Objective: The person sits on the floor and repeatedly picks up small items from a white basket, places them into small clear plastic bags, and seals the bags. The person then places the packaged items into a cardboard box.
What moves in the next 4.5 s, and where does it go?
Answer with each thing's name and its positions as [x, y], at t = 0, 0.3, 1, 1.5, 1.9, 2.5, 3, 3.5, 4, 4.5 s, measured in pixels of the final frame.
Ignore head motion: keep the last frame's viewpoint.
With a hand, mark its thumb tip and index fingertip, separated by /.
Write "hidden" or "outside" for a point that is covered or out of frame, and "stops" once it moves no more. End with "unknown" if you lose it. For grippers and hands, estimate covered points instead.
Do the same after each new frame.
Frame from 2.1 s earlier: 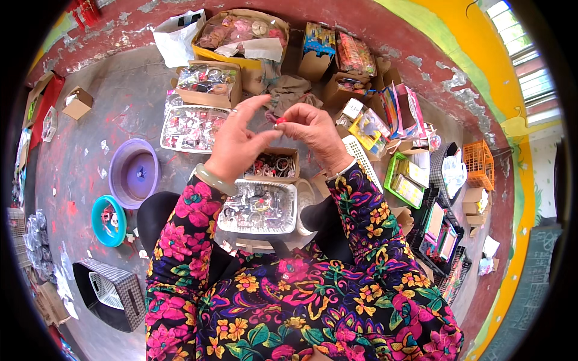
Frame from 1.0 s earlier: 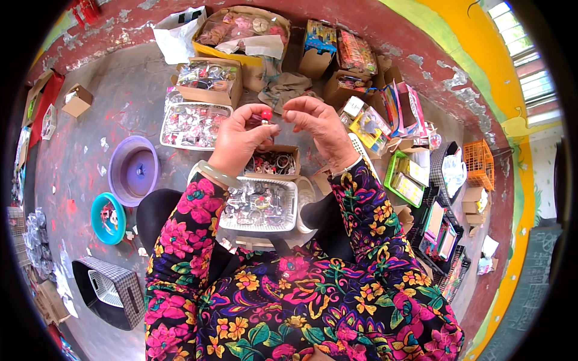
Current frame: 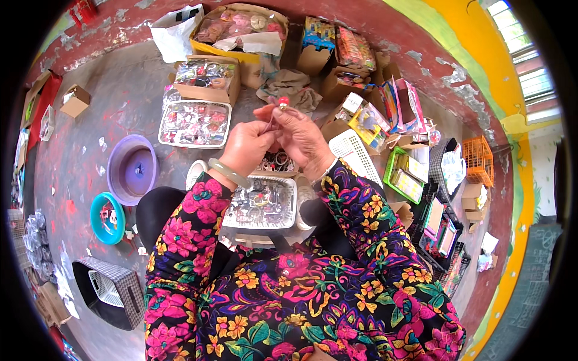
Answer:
stack of clear plastic bags with red strips: [359, 162] [359, 162] [359, 162] [359, 162] [359, 162] [361, 168] [252, 103] [262, 116] stops
left hand: [277, 130]/[282, 133] [272, 139]/[267, 138] [266, 128]/[262, 132] [254, 110]/[252, 113] [269, 126]/[266, 127] [269, 133]/[265, 135] [259, 104]/[270, 98] [275, 125]/[282, 120] [272, 128]/[278, 121] [266, 126]/[273, 121]
right hand: [279, 111]/[267, 111] [287, 105]/[281, 110] [294, 147]/[295, 147] [374, 154]/[375, 158] [351, 176]/[360, 174] [358, 171]/[363, 168] [271, 117]/[273, 108] [276, 111]/[281, 116] [272, 120]/[279, 124] [270, 124]/[278, 112]

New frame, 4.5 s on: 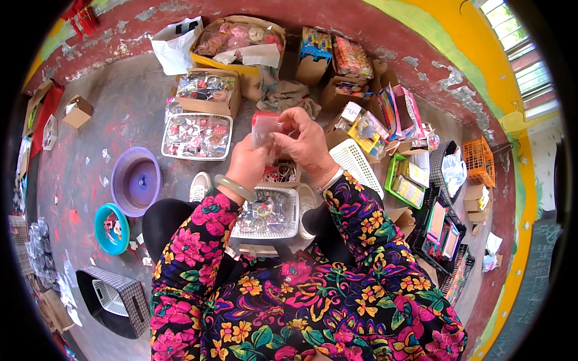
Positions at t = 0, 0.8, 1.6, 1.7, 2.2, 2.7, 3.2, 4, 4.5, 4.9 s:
stack of clear plastic bags with red strips: [266, 134] [271, 137] [274, 154] [276, 154] [279, 160] [361, 146] [363, 175] stops
single clear plastic bag with red strip: hidden hidden hidden [305, 161] [321, 167] hidden hidden [263, 151] [283, 159] [286, 170]
left hand: [270, 139]/[276, 134] [272, 148]/[278, 142] [282, 163]/[285, 156] [281, 165]/[284, 157] [283, 167]/[287, 159] [279, 151]/[283, 146] [281, 154]/[283, 152] [239, 114]/[254, 112] [281, 157]/[282, 155] [275, 167]/[279, 163]
right hand: [273, 137]/[281, 125] [275, 144]/[273, 139] [287, 140]/[285, 139] [291, 137]/[289, 137] [304, 128]/[299, 126] [375, 145]/[376, 148] [374, 185]/[371, 190] [264, 159]/[264, 144] [291, 153]/[287, 149] [295, 162]/[292, 161]

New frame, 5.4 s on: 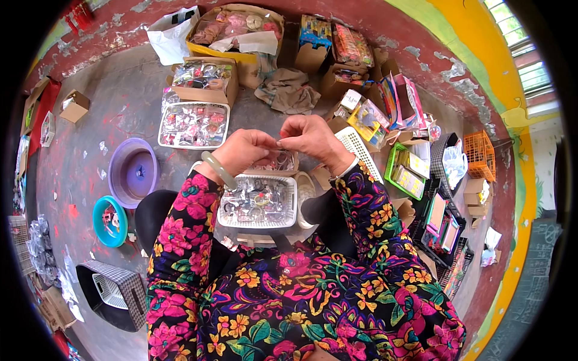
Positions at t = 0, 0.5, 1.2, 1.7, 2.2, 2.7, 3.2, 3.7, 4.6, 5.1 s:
single clear plastic bag with red strip: [279, 156] [263, 143] [282, 122] [278, 147] [279, 147] [278, 153] [281, 149] [281, 152] [269, 134] [253, 115]
left hand: [270, 152]/[278, 148] [263, 127]/[264, 126] [272, 133]/[269, 112] [273, 143]/[272, 142] [272, 133]/[277, 136] [275, 137]/[280, 139] [276, 140]/[282, 135] [277, 140]/[283, 139] [258, 133]/[260, 133] [242, 117]/[246, 114]
right hand: [282, 144]/[285, 140] [297, 106]/[295, 113] [292, 122]/[288, 120] [289, 132]/[282, 132] [287, 129]/[285, 131] [283, 149]/[286, 147] [284, 145]/[281, 138] [282, 150]/[282, 144] [268, 139]/[263, 121] [275, 132]/[273, 131]

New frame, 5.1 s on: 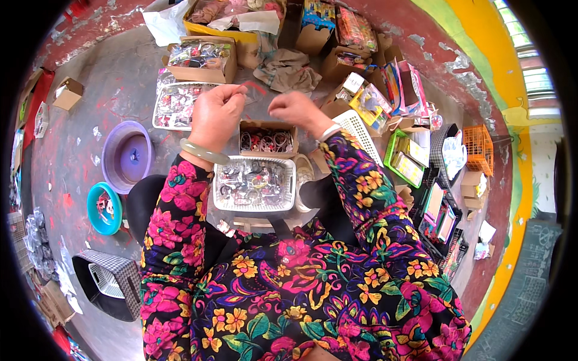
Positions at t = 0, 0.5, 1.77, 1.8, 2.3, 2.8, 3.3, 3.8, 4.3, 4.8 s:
hair tie with red bead: hidden hidden [288, 93] [287, 94] [278, 96] [276, 100] [271, 103] [288, 81] [261, 112] [260, 110]
single clear plastic bag with red strip: [251, 94] [247, 104] [276, 123] [276, 124] [276, 121] [277, 122] [275, 116] [252, 105] [266, 121] [266, 122]
left hand: [239, 96]/[243, 93] [237, 104]/[243, 99] [261, 124]/[275, 119] [266, 129]/[281, 124] [263, 124]/[277, 115] [263, 124]/[275, 115] [263, 117]/[273, 113] [248, 105]/[254, 106] [261, 119]/[257, 124] [258, 117]/[257, 121]
right hand: [274, 112]/[272, 111] [271, 149]/[269, 148] [309, 79]/[299, 83] [308, 78]/[296, 82] [290, 84]/[287, 87] [296, 77]/[298, 72] [276, 101]/[260, 99] [299, 78]/[295, 78] [269, 107]/[266, 107] [274, 107]/[271, 107]

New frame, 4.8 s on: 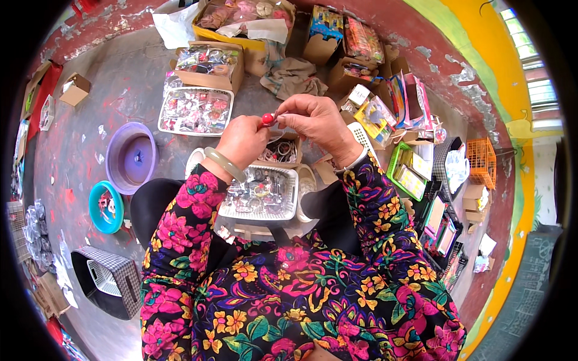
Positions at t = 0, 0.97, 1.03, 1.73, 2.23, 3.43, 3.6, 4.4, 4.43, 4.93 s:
single clear plastic bag with red strip: [274, 132] [278, 129] [279, 129] [276, 132] [276, 130] [276, 113] [275, 115] [275, 130] stops
left hand: [267, 127]/[265, 131] [268, 120]/[270, 125] [269, 120]/[271, 125] [267, 119]/[273, 125] [270, 118]/[279, 123] [278, 123]/[281, 117] [281, 123]/[283, 113] [273, 114]/[284, 114] [273, 113]/[284, 114] [268, 108]/[282, 108]
right hand: [283, 118]/[280, 117] [288, 127]/[281, 113] [289, 125]/[282, 112] [283, 126]/[278, 120] [283, 127]/[278, 118] [291, 108]/[288, 100] [292, 107]/[287, 100] [288, 117]/[284, 109] [289, 117]/[285, 109] [286, 124]/[280, 111]

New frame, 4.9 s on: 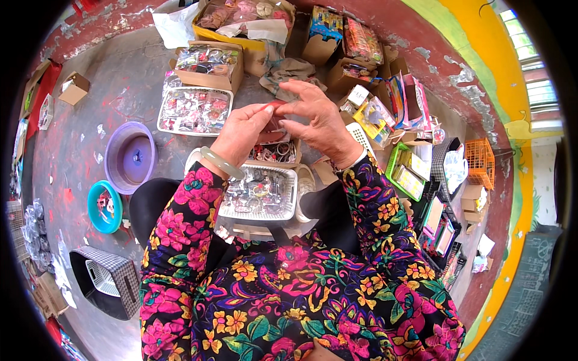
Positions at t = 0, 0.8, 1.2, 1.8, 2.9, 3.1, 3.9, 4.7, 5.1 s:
hair tie with red bead: [272, 126] hidden hidden hidden [276, 115] [286, 104] [289, 98] [279, 106] [275, 109]
single clear plastic bag with red strip: [273, 126] [274, 122] [271, 123] [272, 121] [277, 109] [288, 96] [293, 89] [277, 104] [274, 105]
left hand: [268, 108]/[282, 108] [268, 105]/[283, 106] [266, 104]/[279, 105] [265, 104]/[280, 106] [266, 100]/[278, 96] [270, 100]/[275, 98] [277, 113]/[282, 112] [260, 98]/[272, 92] [254, 95]/[268, 90]
right hand: [286, 123]/[281, 111] [282, 126]/[276, 114] [280, 124]/[276, 113] [281, 125]/[276, 118] [290, 103]/[287, 101] [304, 90]/[298, 90] [308, 87]/[298, 86] [290, 99]/[281, 101] [291, 100]/[285, 102]

